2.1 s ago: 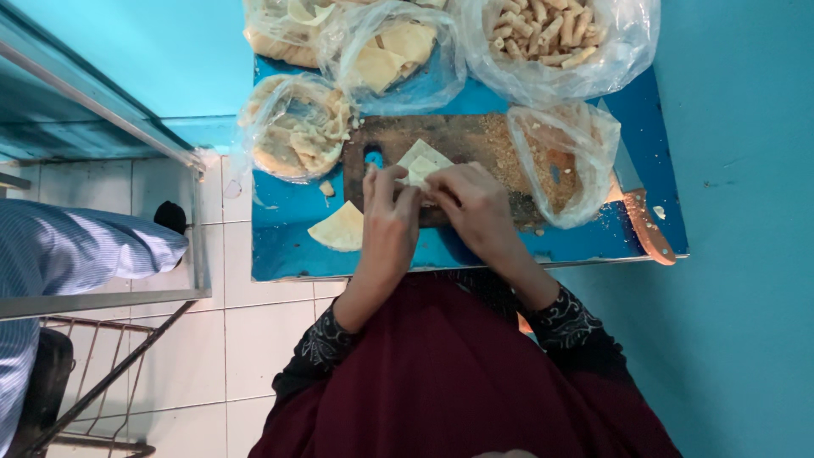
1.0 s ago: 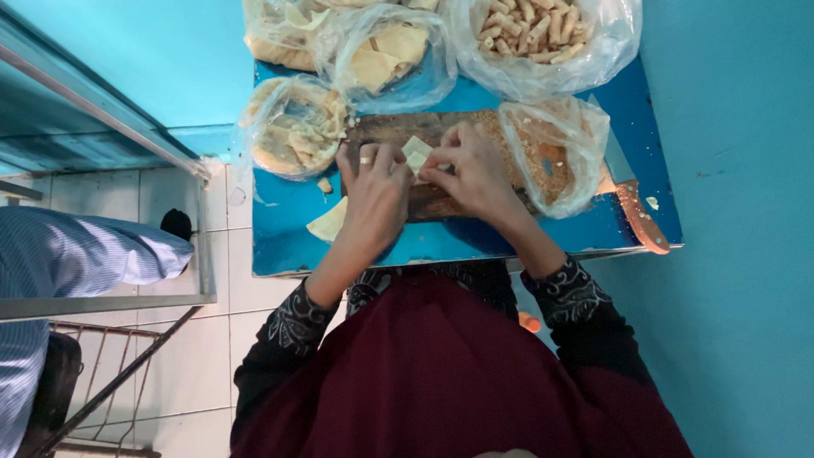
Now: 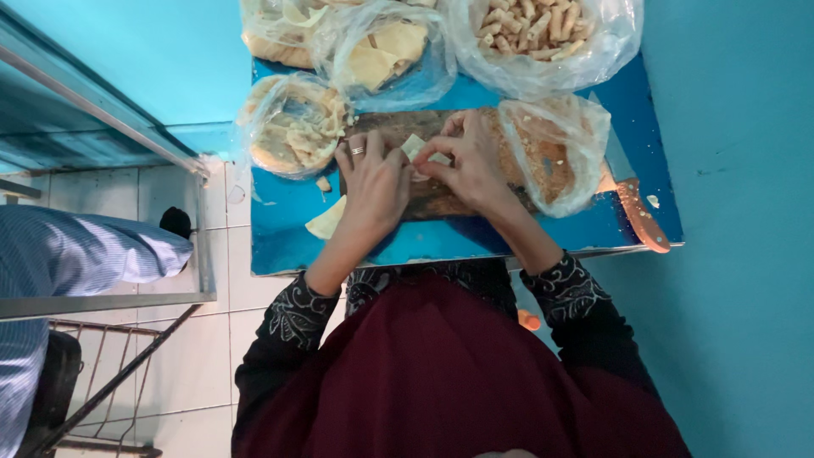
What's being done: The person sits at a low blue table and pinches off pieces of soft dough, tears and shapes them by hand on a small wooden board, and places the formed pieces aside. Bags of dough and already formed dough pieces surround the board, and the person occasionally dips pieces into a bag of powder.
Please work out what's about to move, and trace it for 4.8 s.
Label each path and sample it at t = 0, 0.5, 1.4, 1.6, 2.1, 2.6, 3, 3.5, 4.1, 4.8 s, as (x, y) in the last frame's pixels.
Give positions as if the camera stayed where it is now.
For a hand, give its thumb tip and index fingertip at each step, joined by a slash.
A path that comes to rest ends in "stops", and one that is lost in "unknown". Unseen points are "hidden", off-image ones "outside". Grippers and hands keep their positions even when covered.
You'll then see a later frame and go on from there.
thin dough wrapper (small roll): (415, 160) (413, 160) (409, 156) (407, 151) (417, 130) hidden hidden hidden hidden hidden
left hand: (408, 170)/(403, 163) (407, 175)/(404, 169) (389, 163)/(394, 142) (373, 167)/(370, 148) (393, 176)/(379, 171) (389, 165)/(382, 165) (396, 162)/(386, 162) (395, 167)/(388, 158) (395, 165)/(393, 155) (406, 163)/(412, 141)
right hand: (419, 173)/(422, 162) (417, 168)/(422, 159) (418, 154)/(424, 146) (413, 135)/(419, 124) (422, 142)/(425, 131) (618, 26)/outside (554, 183)/(558, 169) (549, 170)/(568, 154) (428, 178)/(422, 143) (435, 157)/(443, 119)

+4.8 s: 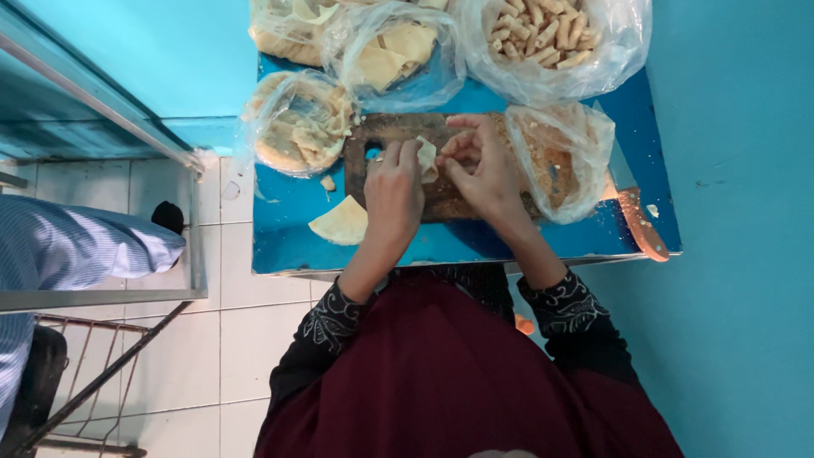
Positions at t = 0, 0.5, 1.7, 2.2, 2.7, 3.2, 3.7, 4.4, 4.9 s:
thin dough wrapper (small roll): (425, 158) (420, 154) (420, 150) (419, 149) (421, 145) (417, 139) (438, 134) hidden hidden
fan-shaped dough wrapper: (340, 224) (340, 224) (340, 224) (340, 224) (340, 224) (340, 224) (357, 224) (390, 217) (520, 134)
left hand: (412, 165)/(419, 143) (411, 182)/(412, 171) (407, 161)/(407, 149) (413, 153)/(405, 143) (409, 151)/(405, 147) (342, 178)/(331, 164) (342, 227)/(330, 218) (376, 231)/(372, 197) (372, 215)/(352, 177)
right hand: (441, 160)/(451, 123) (434, 170)/(432, 161) (428, 159)/(432, 151) (426, 167)/(430, 153) (427, 153)/(433, 146) (416, 117)/(434, 113) (450, 143)/(451, 132) (433, 233)/(426, 166) (516, 137)/(524, 106)

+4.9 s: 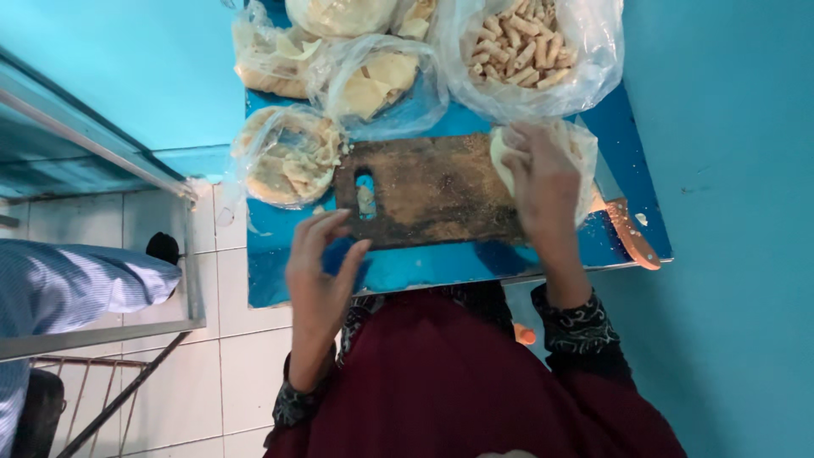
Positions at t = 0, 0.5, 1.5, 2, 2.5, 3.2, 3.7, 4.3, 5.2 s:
fan-shaped dough wrapper: (506, 159) (406, 218) (408, 206) (397, 221) (356, 229) (394, 221) (389, 214) (400, 223) (409, 213)
fan-shaped dough wrapper: hidden hidden hidden (435, 205) (409, 196) stops
left hand: (367, 243)/(345, 209) (393, 218)/(400, 214) (411, 223)/(407, 215) (380, 221)/(387, 220) (337, 240)/(339, 226) (388, 235)/(394, 231) (402, 242)/(397, 231) (395, 238)/(399, 231) (404, 237)/(402, 229)
right hand: (503, 158)/(509, 128) (418, 217)/(427, 178) (424, 223)/(431, 192) (456, 193)/(459, 175) (410, 213)/(408, 191) (415, 233)/(422, 210) (417, 227)/(422, 210) (415, 229)/(424, 207) (418, 236)/(429, 214)

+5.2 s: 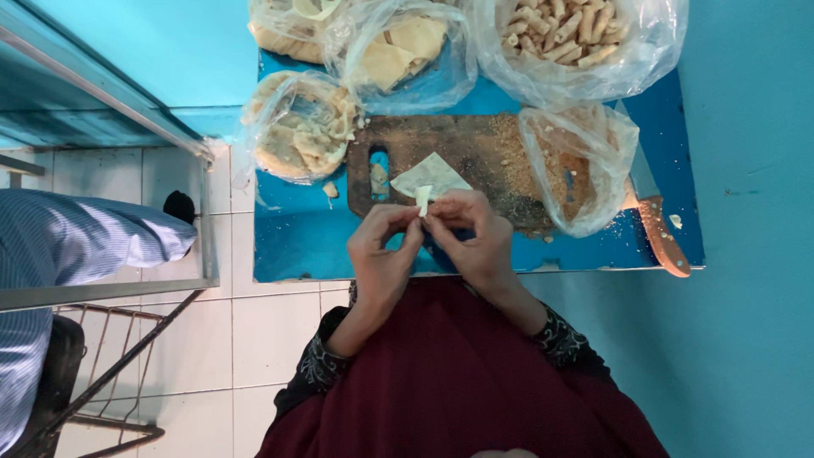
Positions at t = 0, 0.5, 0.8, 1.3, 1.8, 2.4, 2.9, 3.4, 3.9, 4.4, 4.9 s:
fan-shaped dough wrapper: (422, 202) (424, 207) (418, 202) (432, 212) (423, 218) (363, 233) (357, 232) (342, 240) (369, 216) (408, 230) (418, 225)
fan-shaped dough wrapper: hidden hidden hidden hidden hidden (473, 177) (446, 179) (429, 176) stops
left hand: (417, 221)/(414, 212) (419, 226)/(417, 213) (413, 219)/(409, 207) (415, 226)/(415, 208) (414, 229)/(415, 220) (337, 232)/(338, 220) (340, 233)/(337, 206) (325, 234)/(328, 222) (345, 223)/(353, 218) (388, 226)/(387, 223) (398, 227)/(399, 222)
right hand: (431, 220)/(444, 198) (441, 211)/(458, 184) (431, 223)/(448, 184) (444, 214)/(460, 174) (445, 213)/(453, 173) (481, 164)/(493, 126) (454, 171)/(454, 165) (445, 177)/(450, 174) (441, 208)/(443, 179) (446, 225)/(450, 192) (443, 227)/(442, 171)

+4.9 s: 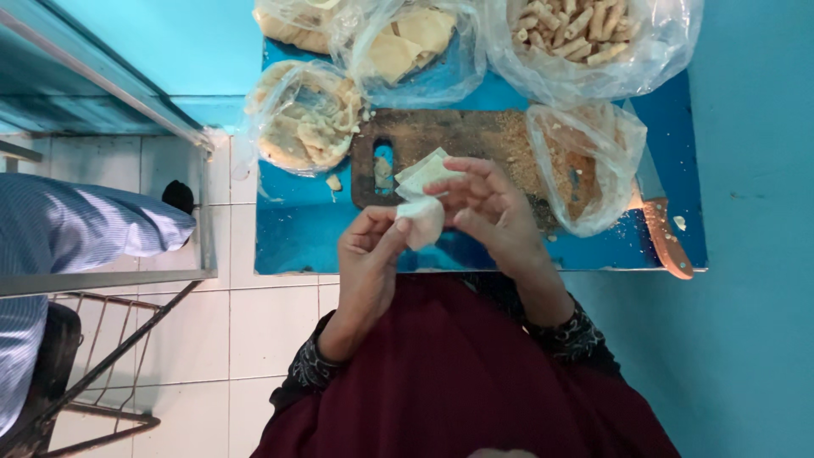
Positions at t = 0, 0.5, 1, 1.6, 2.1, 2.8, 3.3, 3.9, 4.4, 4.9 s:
fan-shaped dough wrapper: (421, 220) (426, 213) (407, 236) (414, 237) (409, 215) (434, 197) (437, 192) (439, 185) stops
left hand: (402, 222)/(402, 217) (395, 229)/(386, 221) (424, 226)/(417, 217) (434, 235)/(420, 207) (410, 216)/(402, 189) (418, 203)/(416, 192) (421, 214)/(427, 186) (430, 208)/(428, 184) stops
right hand: (448, 223)/(448, 166) (448, 232)/(459, 187) (464, 220)/(474, 194) (442, 221)/(450, 194) (424, 251)/(437, 198) (455, 199)/(466, 167) (457, 201)/(462, 168) (373, 115)/(328, 97) (343, 93)/(331, 91) (331, 92)/(299, 101)

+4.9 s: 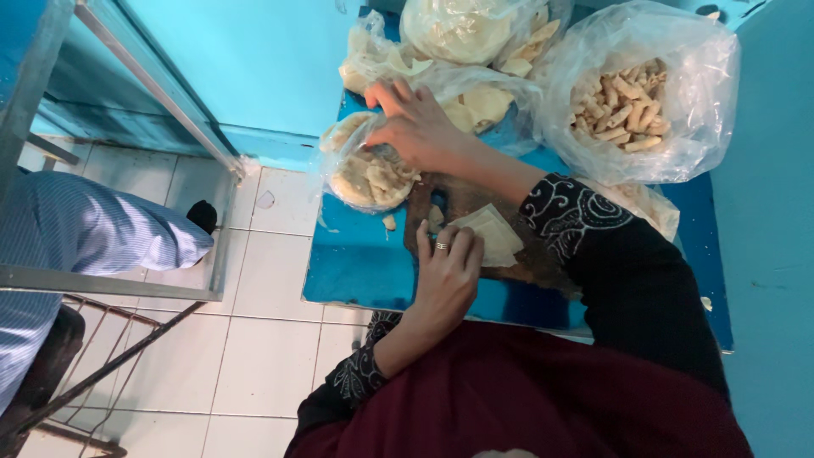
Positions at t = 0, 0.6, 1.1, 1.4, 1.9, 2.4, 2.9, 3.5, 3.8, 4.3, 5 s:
left hand: (472, 258)/(476, 235) (472, 257)/(476, 234) (477, 259)/(473, 239) (479, 265)/(478, 240) (480, 265)/(478, 242) (480, 263)/(479, 245) (479, 264)/(480, 244) (481, 262)/(480, 245) (478, 263)/(478, 242) (464, 258)/(478, 240) (447, 258)/(439, 244)
right hand: (395, 143)/(366, 147) (410, 161)/(408, 164) (529, 205)/(486, 212) (518, 242)/(483, 228) (527, 218)/(496, 199) (439, 187)/(411, 181) (478, 189)/(448, 193) (532, 214)/(490, 193) (535, 255)/(510, 235) (639, 253)/(635, 192) (618, 268)/(617, 219)

